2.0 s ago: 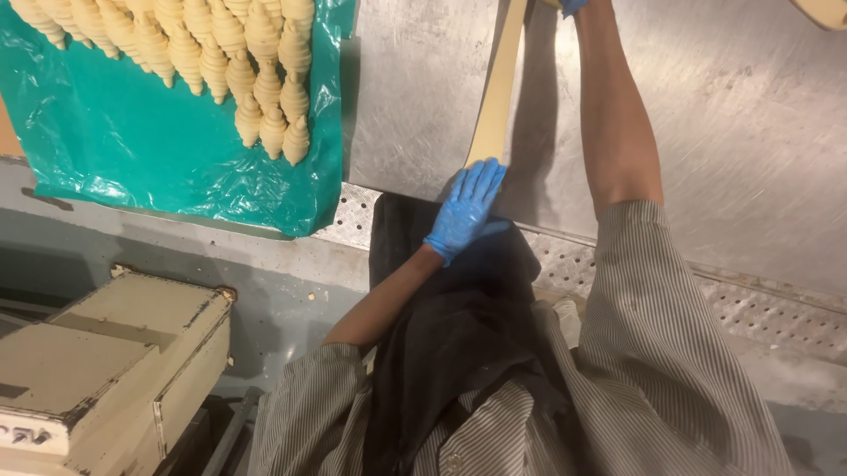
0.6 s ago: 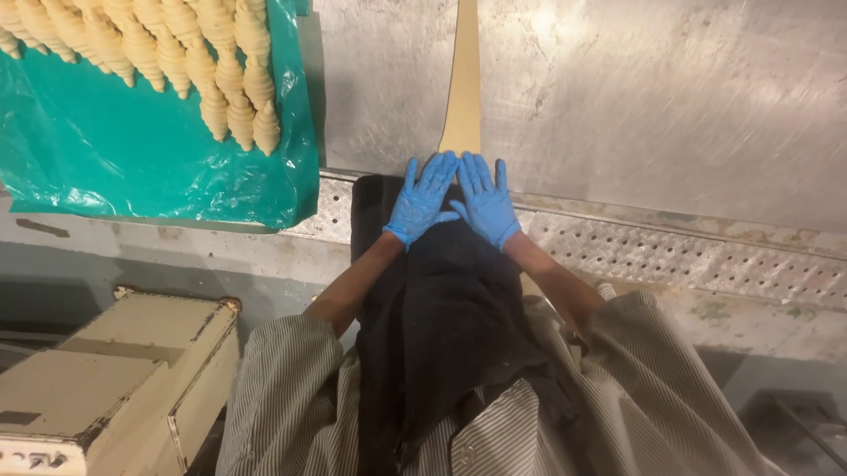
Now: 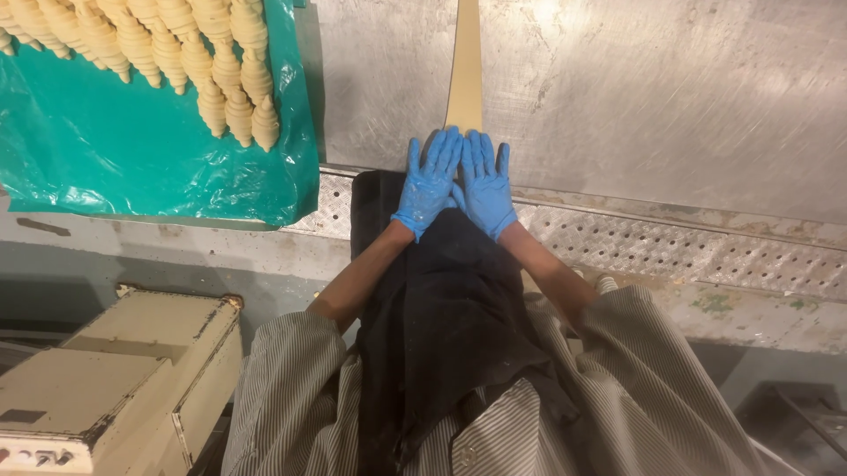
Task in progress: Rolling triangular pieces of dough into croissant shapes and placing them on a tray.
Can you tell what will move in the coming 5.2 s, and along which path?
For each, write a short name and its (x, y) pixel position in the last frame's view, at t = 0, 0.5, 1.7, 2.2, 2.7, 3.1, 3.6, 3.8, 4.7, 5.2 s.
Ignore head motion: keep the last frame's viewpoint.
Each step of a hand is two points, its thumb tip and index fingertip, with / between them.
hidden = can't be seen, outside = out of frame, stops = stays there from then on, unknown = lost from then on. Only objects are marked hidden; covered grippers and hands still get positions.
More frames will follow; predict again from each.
triangular croissant dough piece: (464, 95) (464, 96) (466, 100) (461, 89) (458, 83) (461, 74) (478, 75) (486, 91) (497, 143) (498, 141)
left hand: (459, 196)/(460, 139) (461, 193)/(462, 131) (455, 139)/(461, 117) (455, 127)/(458, 105) (452, 118)/(454, 92) (459, 113)/(462, 74) (465, 82)/(470, 57) (467, 92)/(481, 79) (488, 155)/(500, 118) (492, 159)/(507, 126)
right hand: (451, 186)/(465, 144) (456, 176)/(466, 133) (465, 141)/(467, 125) (463, 128)/(465, 112) (459, 121)/(462, 95) (461, 110)/(462, 88) (470, 104)/(469, 59) (495, 105)/(505, 97) (511, 145)/(535, 137) (512, 143)/(531, 136)

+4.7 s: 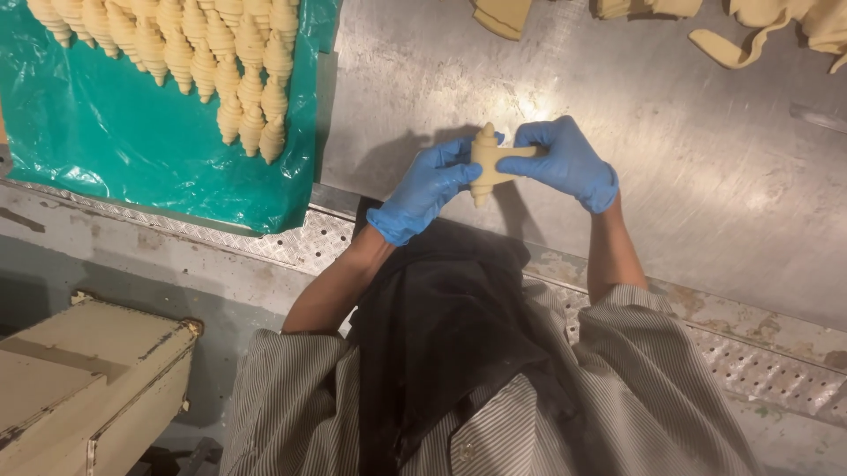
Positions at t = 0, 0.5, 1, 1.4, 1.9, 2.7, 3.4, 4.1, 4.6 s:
triangular croissant dough piece: (486, 163) (487, 161) (489, 165) (486, 164) (483, 163) (440, 152) (230, 109) (222, 126) (222, 126)
left hand: (478, 168)/(489, 144) (481, 172)/(494, 151) (478, 173)/(490, 149) (476, 171)/(485, 148) (474, 169)/(486, 148) (427, 164)/(432, 136) (239, 119)/(215, 96) (414, 146)/(400, 110) (489, 172)/(477, 125)
right hand: (497, 167)/(516, 164) (498, 166)/(514, 164) (502, 166)/(515, 163) (502, 164)/(516, 162) (500, 158)/(512, 157) (447, 132)/(447, 123) (474, 118)/(471, 110) (650, 24)/outside (665, 0)/outside

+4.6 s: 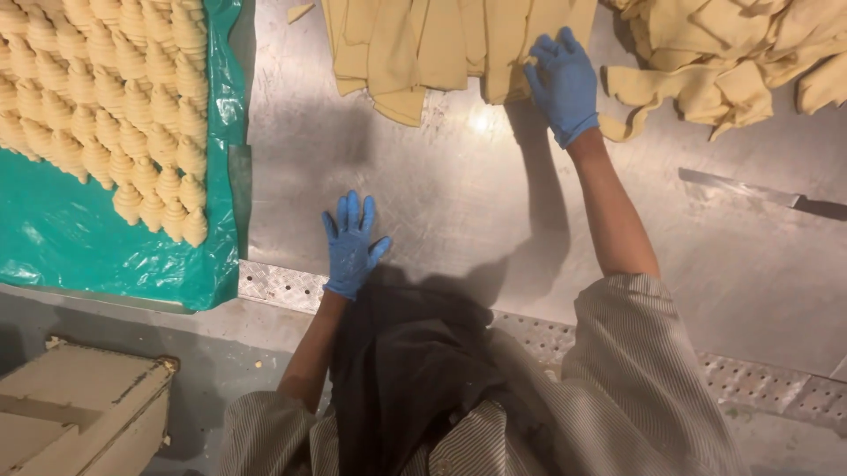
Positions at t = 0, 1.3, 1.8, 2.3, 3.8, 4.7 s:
triangular croissant dough piece: (545, 40) (403, 244) (403, 239) (394, 216) (307, 229) (356, 199)
triangular croissant dough piece: (553, 29) (425, 213) (426, 211) (439, 202) (564, 61) (564, 61)
left hand: (390, 238)/(370, 198) (397, 246)/(402, 230) (392, 250)/(396, 231) (379, 225)/(391, 221) (308, 272)/(288, 221) (360, 245)/(334, 216)
right hand: (526, 73)/(537, 43) (407, 253)/(405, 242) (399, 263)/(401, 255) (428, 239)/(422, 231) unknown

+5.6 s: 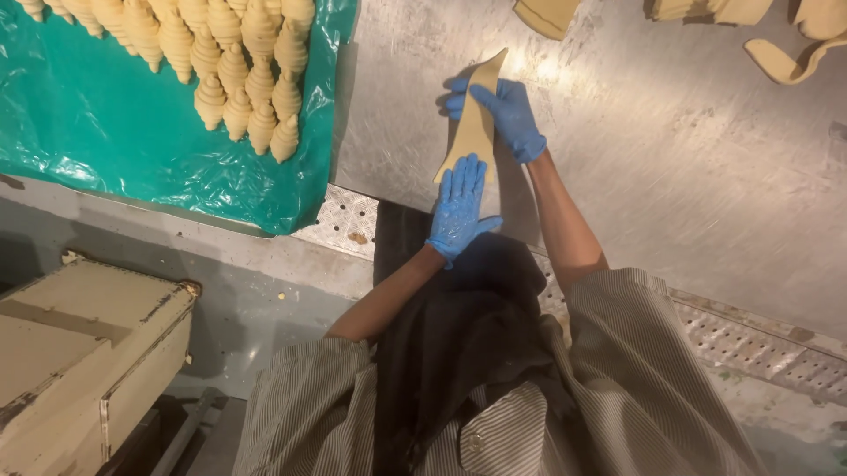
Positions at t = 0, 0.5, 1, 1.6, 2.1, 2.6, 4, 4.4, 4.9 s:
triangular croissant dough piece: (472, 130) (474, 98) (472, 96) (473, 105) stops
left hand: (501, 219)/(479, 162) (501, 214)/(481, 159) (504, 213)/(483, 157) (485, 201)/(467, 146) (473, 189)/(434, 138) (473, 216)/(458, 163) (473, 221)/(469, 155) (476, 214)/(473, 144) (478, 194)/(474, 137)
right hand: (471, 90)/(455, 87) outside unknown

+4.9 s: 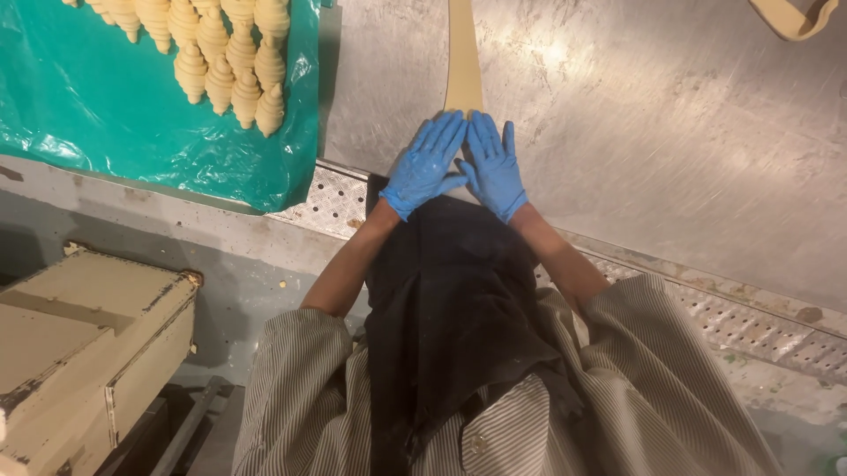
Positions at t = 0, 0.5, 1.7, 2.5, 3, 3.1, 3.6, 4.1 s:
triangular croissant dough piece: (463, 87) (463, 106) (467, 95) (507, 114) (525, 150) (523, 154) (529, 170) (529, 174)
left hand: (465, 181)/(459, 122) (446, 145)/(459, 124) (461, 127)/(472, 92) (490, 111)/(506, 92) (513, 166)/(527, 137) (518, 175)/(533, 144) (520, 192)/(538, 156) (521, 189)/(537, 156)
right hand: (459, 165)/(468, 123) (467, 148)/(471, 131) (469, 123)/(471, 101) (515, 127)/(523, 116) (531, 165)/(544, 158) (531, 171)/(546, 165) (543, 186)/(561, 180) (543, 188)/(559, 181)

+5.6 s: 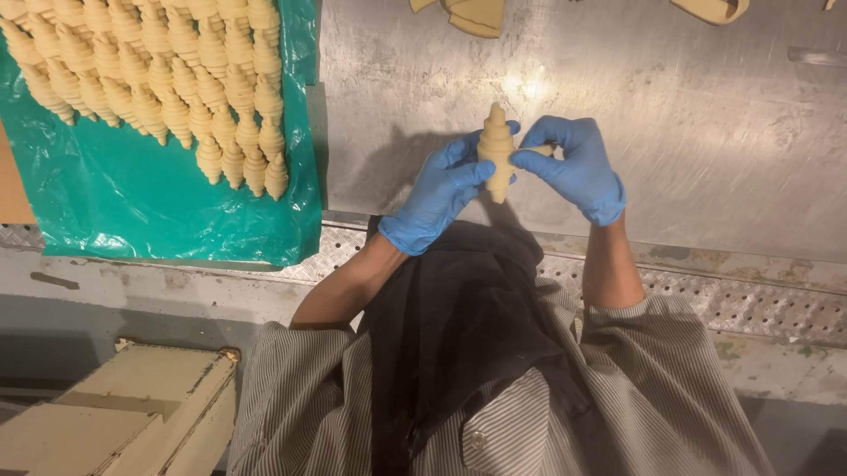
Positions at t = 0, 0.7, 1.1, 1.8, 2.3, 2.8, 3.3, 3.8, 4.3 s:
triangular croissant dough piece: (496, 151) (503, 152) (496, 150) (338, 139) (179, 127) (190, 133) (175, 94) stops
triangular croissant dough piece: hidden hidden hidden outside outside outside outside outside (513, 102)
left hand: (488, 168)/(499, 137) (493, 166)/(506, 134) (486, 162)/(500, 132) (334, 156)/(335, 125) (196, 141)/(167, 117) (202, 148)/(174, 123) (382, 144)/(362, 108) (481, 157)/(482, 144) (505, 133)/(508, 125)
right hand: (514, 158)/(524, 155) (514, 155)/(524, 154) (518, 149)/(526, 153) (346, 109)/(344, 87) (376, 89)/(376, 66) (501, 62)/(507, 45) outside outside (521, 139)/(519, 120)

